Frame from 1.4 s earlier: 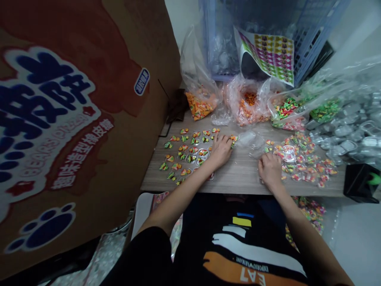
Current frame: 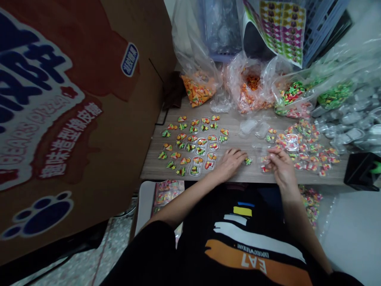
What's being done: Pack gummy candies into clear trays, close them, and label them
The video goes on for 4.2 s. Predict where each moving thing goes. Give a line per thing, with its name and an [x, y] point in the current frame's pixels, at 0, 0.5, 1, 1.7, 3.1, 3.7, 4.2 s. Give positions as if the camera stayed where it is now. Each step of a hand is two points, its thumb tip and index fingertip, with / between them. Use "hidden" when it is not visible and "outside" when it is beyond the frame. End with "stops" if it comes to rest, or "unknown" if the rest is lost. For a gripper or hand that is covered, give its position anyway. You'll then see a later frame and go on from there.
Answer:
clear tray of orange and green gummies: [247, 160] [246, 162] [242, 161] [238, 155] [237, 155] [235, 157] [240, 158]
clear plastic lid: [266, 153] [246, 158] [242, 160] [238, 155] [237, 155] [239, 157] [240, 158]
left hand: [238, 162]/[248, 156] [239, 172]/[243, 158] [243, 174]/[241, 156] [233, 150]/[235, 151] [233, 150]/[235, 150] [233, 157]/[237, 149] [239, 158]/[240, 148]
right hand: [270, 155]/[270, 151] [249, 155]/[246, 155] [244, 158]/[242, 155] [242, 150]/[241, 151] [236, 162]/[238, 149] [235, 170]/[237, 151] [238, 176]/[244, 157]

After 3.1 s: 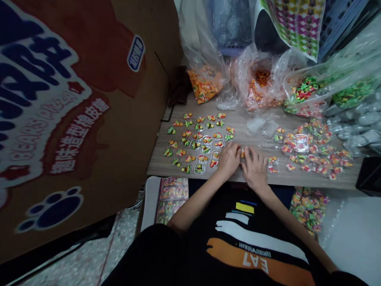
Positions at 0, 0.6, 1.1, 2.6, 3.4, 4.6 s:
clear tray of orange and green gummies: [242, 154] [241, 156] [246, 158] [247, 157] hidden [273, 163]
clear tray of orange and green gummies: [229, 133] [229, 133] [229, 133] [229, 133] [232, 135] [241, 155]
clear plastic lid: [242, 154] [244, 156] [246, 158] [247, 157] hidden [273, 163]
left hand: [239, 149]/[241, 149] [239, 156]/[242, 148] [244, 157]/[246, 148] [238, 156]/[241, 148] [234, 140]/[234, 126] [241, 163]/[239, 147]
right hand: [242, 162]/[244, 148] [240, 169]/[243, 151] [243, 175]/[250, 157] [249, 164]/[248, 152] [262, 148]/[260, 148] [246, 147]/[240, 148]

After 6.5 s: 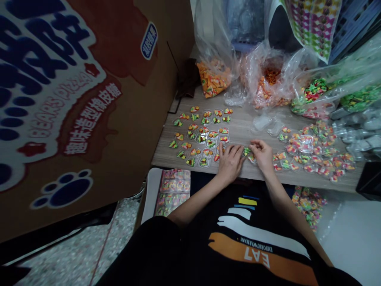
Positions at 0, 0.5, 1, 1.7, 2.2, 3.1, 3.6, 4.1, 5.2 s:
clear tray of orange and green gummies: [249, 155] [252, 155] [252, 155] [252, 155] [249, 150] [253, 152] [264, 146] [274, 141] [274, 141]
clear plastic lid: [251, 151] [254, 148] [254, 148] [253, 150] [248, 149] [253, 151] [258, 150] [263, 150] hidden
left hand: [244, 157]/[245, 148] [249, 158]/[248, 150] [243, 151]/[247, 149] [243, 159]/[244, 151] [244, 157]/[245, 150] [246, 164]/[253, 149] [259, 136]/[266, 129] [254, 128]/[262, 124] [229, 111]/[233, 102]
right hand: [250, 145]/[250, 142] [259, 143]/[258, 141] [259, 143]/[259, 142] [256, 144]/[254, 143] [254, 145]/[250, 144] [254, 150]/[251, 142] [239, 156]/[243, 145] [270, 137]/[270, 131] [255, 151]/[258, 153]

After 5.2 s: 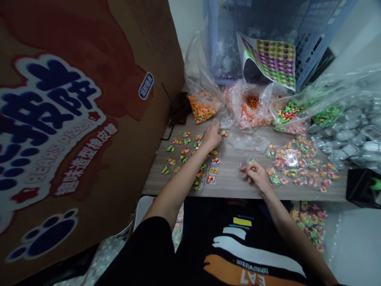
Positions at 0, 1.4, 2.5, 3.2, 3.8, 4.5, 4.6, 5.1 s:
clear tray of orange and green gummies: [223, 134] [240, 169] [238, 169] hidden hidden hidden hidden hidden
clear tray of orange and red gummies: [215, 156] [215, 156] [215, 156] [215, 156] [215, 156] [216, 157] [217, 158] [235, 165]
left hand: [219, 134]/[222, 125] [233, 175]/[237, 162] [237, 176]/[235, 164] [225, 167]/[230, 160] [213, 166]/[216, 159] [217, 167]/[217, 153] [218, 167]/[219, 151] [236, 167]/[232, 150]
right hand: [245, 169]/[249, 171] [244, 165]/[243, 163] [243, 169]/[239, 162] [229, 179]/[230, 163] [254, 164]/[251, 155] [270, 123]/[268, 115] [270, 125]/[268, 120] [244, 160]/[240, 159]

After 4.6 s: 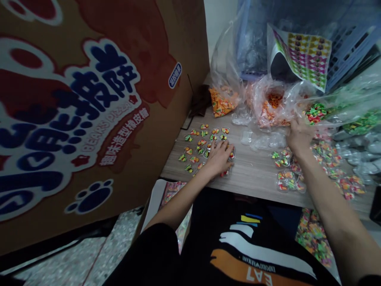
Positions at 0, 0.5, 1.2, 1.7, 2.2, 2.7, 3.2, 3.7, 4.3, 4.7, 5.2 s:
clear tray of orange and red gummies: [231, 153] [249, 162] [243, 159] [239, 161] [240, 164] hidden hidden hidden hidden hidden hidden
clear tray of orange and red gummies: [225, 168] [225, 168] hidden hidden hidden [228, 169] [244, 169] [245, 168] [246, 169] [243, 171] [243, 171]
clear plastic lid: hidden [254, 155] [243, 158] [242, 161] [240, 164] hidden hidden hidden hidden hidden hidden
clear plastic lid: hidden hidden hidden hidden hidden hidden [258, 156] [253, 165] [247, 167] [243, 170] [243, 170]
left hand: [231, 162]/[234, 147] [250, 164]/[248, 147] [237, 163]/[245, 150] [237, 161]/[241, 156] [236, 161]/[238, 156] [226, 179]/[231, 165] [246, 178]/[247, 159] [249, 178]/[245, 156] [249, 176]/[244, 156] [246, 178]/[244, 161] [245, 181]/[243, 164]
right hand: [292, 127]/[289, 120] [260, 159]/[254, 157] [246, 170]/[242, 162] [246, 170]/[238, 160] [241, 178]/[239, 163] [283, 160]/[284, 151] [261, 159]/[260, 159] [257, 164]/[260, 164] [250, 167]/[252, 164] [247, 167]/[246, 167] [244, 171]/[244, 166]

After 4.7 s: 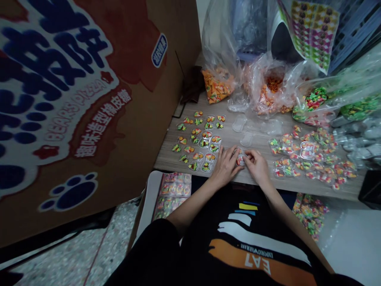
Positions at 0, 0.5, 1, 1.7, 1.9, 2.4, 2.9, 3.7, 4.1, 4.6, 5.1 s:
clear tray of orange and red gummies: [240, 160] [240, 160] [239, 160] [252, 160] [256, 161] [266, 161] stops
clear tray of orange and green gummies: [208, 162] [208, 162] [208, 162] [223, 162] [227, 161] [237, 161] [238, 163] [238, 163] [237, 163] stops
clear plastic lid: [240, 159] [240, 159] [239, 160] [252, 160] [256, 161] [266, 161] stops
clear plastic lid: hidden hidden hidden hidden hidden hidden [256, 166] [251, 169] [248, 169] [240, 169] [237, 161]
left hand: [243, 167]/[242, 150] [242, 169]/[240, 153] [239, 174]/[239, 157] [219, 168]/[222, 160] [225, 168]/[231, 161] [236, 167]/[242, 158] [242, 168]/[243, 153] [244, 171]/[241, 150] [241, 168]/[243, 152] [240, 164]/[238, 163] [233, 154]/[234, 154]
right hand: [245, 156]/[244, 156] [241, 160]/[241, 155] [238, 165]/[240, 155] [255, 168]/[253, 154] [264, 156]/[264, 146] [270, 125]/[274, 124] [257, 125]/[258, 119] [250, 174]/[248, 174] [250, 177]/[248, 180] [250, 170]/[250, 163] [238, 169]/[239, 155]

